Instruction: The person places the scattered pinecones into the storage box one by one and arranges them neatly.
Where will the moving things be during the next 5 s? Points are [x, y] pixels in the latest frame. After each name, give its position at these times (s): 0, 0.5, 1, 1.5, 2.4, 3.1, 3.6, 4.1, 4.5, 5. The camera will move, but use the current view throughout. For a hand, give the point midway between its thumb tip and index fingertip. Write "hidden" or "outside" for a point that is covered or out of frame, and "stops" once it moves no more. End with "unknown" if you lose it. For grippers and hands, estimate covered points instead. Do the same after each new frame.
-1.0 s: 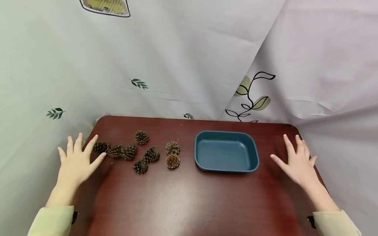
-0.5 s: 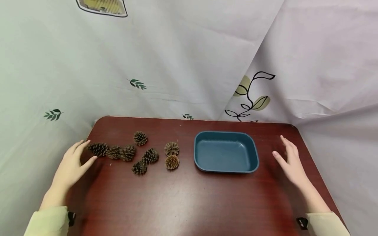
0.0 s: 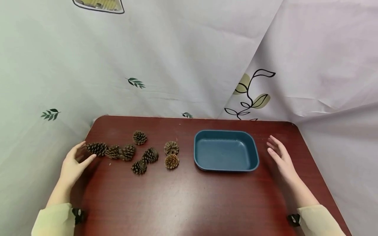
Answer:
brown pinecone: [97, 149] [97, 149] [98, 148] [98, 149] [103, 143] [129, 137] [163, 141] [190, 146] [203, 150] [206, 156]
left hand: [84, 148] [85, 147] [87, 146] [87, 148] [93, 142] [122, 135] [156, 139] [187, 144] [200, 148] [207, 157]
right hand: [268, 143] [258, 144] [253, 148] stops

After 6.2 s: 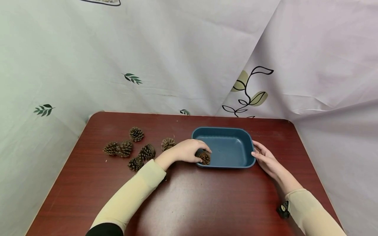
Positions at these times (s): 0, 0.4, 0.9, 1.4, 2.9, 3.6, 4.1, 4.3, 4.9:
left hand: [205, 159] [205, 159] [206, 156] [200, 151] [139, 142] [114, 143] [103, 145] stops

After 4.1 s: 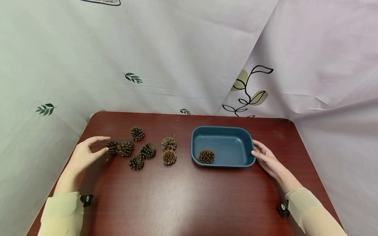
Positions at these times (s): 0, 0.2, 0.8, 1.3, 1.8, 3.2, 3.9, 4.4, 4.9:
brown pinecone: [112, 147] [112, 147] [112, 147] [112, 147] [113, 146] [108, 142] [120, 135] [139, 135] [158, 137]
left hand: [104, 144] [101, 145] [102, 145] [107, 142] [111, 143] [103, 139] [115, 133] [134, 133] [155, 136]

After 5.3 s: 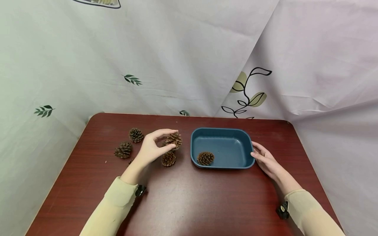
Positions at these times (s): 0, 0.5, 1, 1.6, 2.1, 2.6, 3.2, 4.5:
brown pinecone: [173, 140] [193, 143] [208, 147] [219, 147] [223, 151] [223, 155] [221, 157] [216, 158]
left hand: [173, 139] [194, 142] [211, 147] [222, 149] [227, 154] [227, 159] [225, 162] [218, 162]

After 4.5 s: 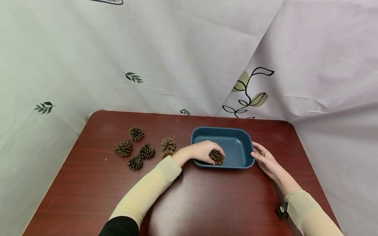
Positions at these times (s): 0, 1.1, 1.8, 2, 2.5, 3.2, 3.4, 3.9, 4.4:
left hand: [218, 162] [218, 157] [202, 146] [194, 142] [172, 135] [142, 128] [136, 128] [131, 129] [133, 130]

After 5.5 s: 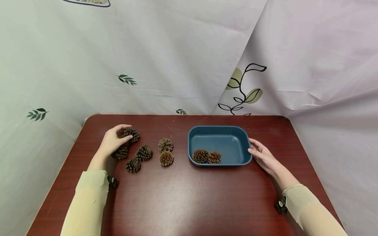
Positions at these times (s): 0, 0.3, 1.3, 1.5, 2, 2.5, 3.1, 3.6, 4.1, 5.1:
brown pinecone: [132, 135] [134, 134] [162, 130] [169, 132] [187, 135] [203, 138] [215, 142] [223, 145] [228, 148] [229, 151]
left hand: [126, 131] [129, 131] [160, 128] [168, 129] [186, 132] [203, 136] [216, 140] [226, 144] [231, 146] [234, 152]

